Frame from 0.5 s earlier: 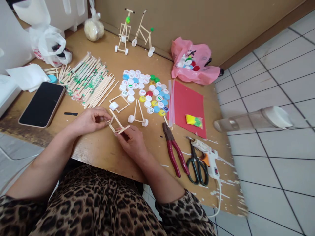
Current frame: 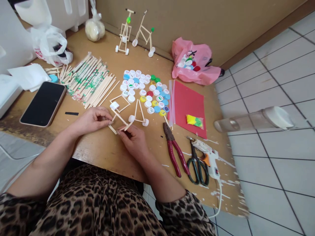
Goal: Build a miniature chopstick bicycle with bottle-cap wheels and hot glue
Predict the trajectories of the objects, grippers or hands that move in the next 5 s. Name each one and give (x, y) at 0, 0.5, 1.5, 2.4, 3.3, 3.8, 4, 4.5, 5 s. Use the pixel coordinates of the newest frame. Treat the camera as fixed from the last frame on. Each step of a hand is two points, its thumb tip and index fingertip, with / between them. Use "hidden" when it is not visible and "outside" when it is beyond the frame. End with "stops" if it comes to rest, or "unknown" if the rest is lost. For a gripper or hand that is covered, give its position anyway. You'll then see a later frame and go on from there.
chopstick bicycle frame with handlebar: (119, 123) (116, 126) (114, 128) (112, 133) (115, 123) stops
left hand: (113, 122)/(112, 123) (114, 126)/(108, 129) (114, 127)/(103, 132) (114, 136)/(110, 138) (106, 114)/(105, 111) (110, 113)/(108, 112) stops
right hand: (117, 130)/(115, 132) (116, 132)/(115, 137) (117, 135)/(115, 140) (121, 129)/(118, 127) (116, 133)/(120, 140) (116, 131)/(117, 137) (115, 131)/(117, 137) (113, 133)/(113, 125) (120, 136)/(118, 138)

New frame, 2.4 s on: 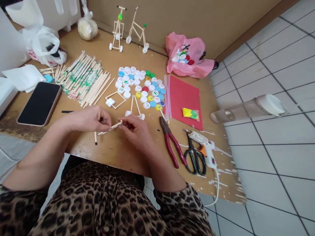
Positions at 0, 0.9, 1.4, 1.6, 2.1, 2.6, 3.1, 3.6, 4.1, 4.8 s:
chopstick bicycle frame with handlebar: (109, 128) (112, 119) stops
left hand: (110, 131)/(107, 133) (102, 110)/(101, 108) (106, 109)/(104, 108) (108, 110)/(105, 107) (108, 110)/(106, 106) (106, 111)/(106, 107) (107, 112)/(106, 108) stops
right hand: (118, 124)/(114, 123) (113, 128)/(118, 135) (113, 127)/(115, 132) (113, 127)/(115, 132) (111, 129)/(110, 121) (117, 132)/(116, 134) (114, 131)/(114, 134) stops

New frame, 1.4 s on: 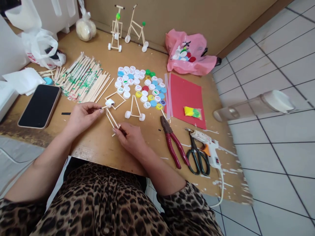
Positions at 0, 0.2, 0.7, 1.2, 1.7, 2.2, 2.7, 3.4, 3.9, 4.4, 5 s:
right hand: (113, 128)/(115, 133) (113, 128)/(115, 133) (111, 130)/(110, 122) (117, 132)/(116, 135) (114, 132)/(114, 135) (114, 131)/(114, 134) (114, 131)/(114, 134) (114, 131)/(114, 134) (113, 131)/(114, 134) (114, 132)/(115, 135) (119, 132)/(117, 134)

